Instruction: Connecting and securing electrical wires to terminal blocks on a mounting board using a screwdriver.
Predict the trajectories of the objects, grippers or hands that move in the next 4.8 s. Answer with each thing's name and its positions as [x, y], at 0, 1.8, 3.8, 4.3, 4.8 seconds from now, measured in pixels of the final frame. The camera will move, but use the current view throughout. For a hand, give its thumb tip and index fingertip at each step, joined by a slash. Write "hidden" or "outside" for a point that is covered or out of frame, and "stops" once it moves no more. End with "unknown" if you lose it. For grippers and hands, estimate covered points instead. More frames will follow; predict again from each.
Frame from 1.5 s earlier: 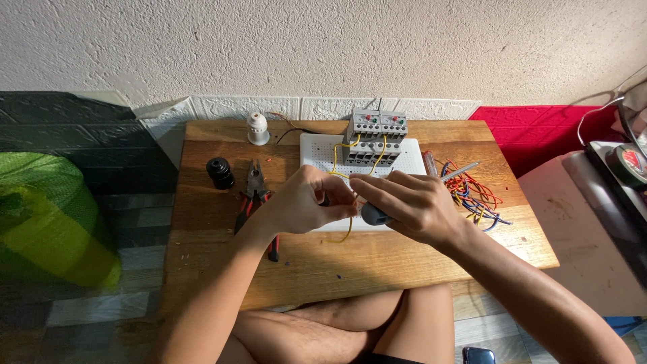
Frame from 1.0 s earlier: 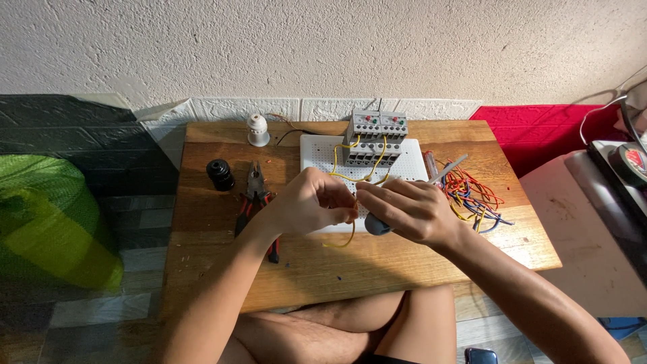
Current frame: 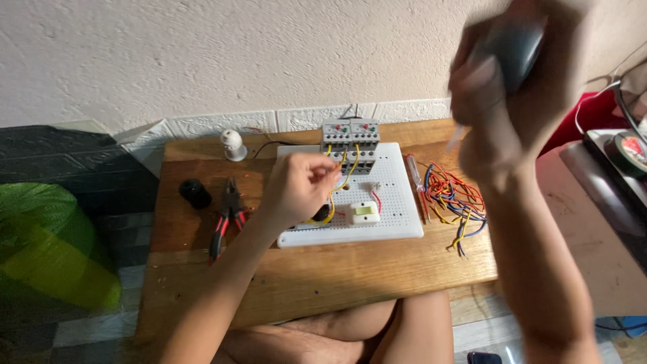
green-handled screwdriver: [495, 69] hidden hidden hidden [360, 80]
short yellow wire: [332, 198] [346, 196] [339, 205] stops
left hand: [339, 174]/[340, 179] [350, 175]/[347, 179] [340, 181]/[341, 193] [338, 175]/[342, 191] [336, 170]/[340, 185]

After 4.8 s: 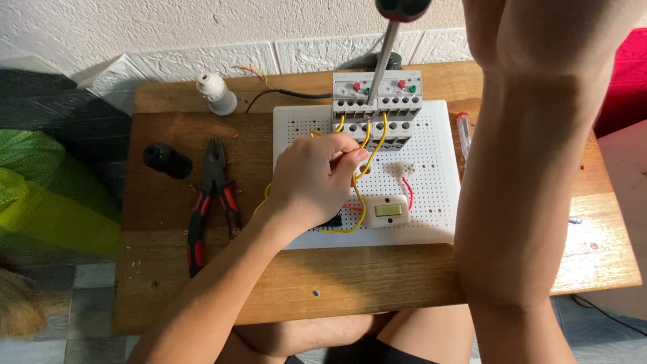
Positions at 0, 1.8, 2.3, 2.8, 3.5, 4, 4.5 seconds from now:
green-handled screwdriver: [398, 12] outside outside outside outside outside outside
left hand: [355, 148]/[360, 167] [361, 157]/[358, 179] [359, 163]/[359, 180] stops
right hand: outside/[423, 9] outside unknown

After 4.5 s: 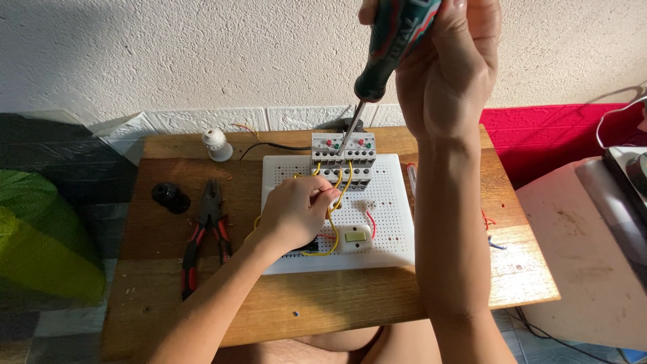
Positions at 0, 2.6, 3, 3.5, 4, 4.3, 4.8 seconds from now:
green-handled screwdriver: [378, 71] [362, 77] [351, 84] [366, 74] [353, 76] [369, 76] [360, 73]
left hand: [334, 191]/[332, 207] [333, 186]/[343, 176] stops
right hand: [450, 3]/outside [391, 27]/[415, 16] [333, 17]/outside [378, 18]/outside [346, 19]/outside [400, 35]/outside outside

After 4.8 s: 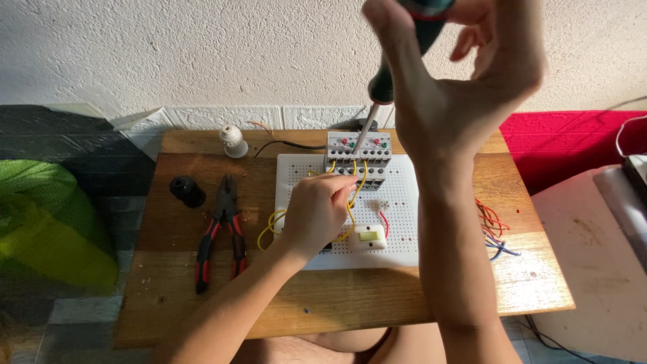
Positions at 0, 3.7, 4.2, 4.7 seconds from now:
right hand: outside [364, 13]/[412, 5] unknown

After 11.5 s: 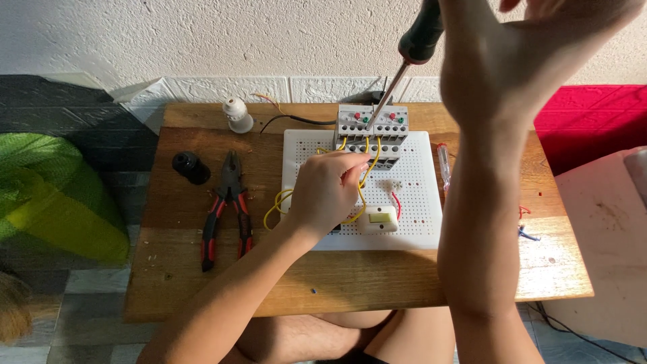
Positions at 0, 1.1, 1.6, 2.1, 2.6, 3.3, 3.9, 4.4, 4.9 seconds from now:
green-handled screwdriver: hidden [399, 45] [413, 38] [397, 44] [387, 50] [399, 47] [470, 70] [342, 114] [334, 126]
left hand: [362, 167]/[371, 157] [360, 166]/[370, 157] [361, 168]/[371, 158] [360, 168]/[370, 157] [359, 167]/[371, 157] [361, 167]/[370, 158] [353, 144]/[334, 183] [317, 120]/[328, 137] [308, 136]/[331, 119]

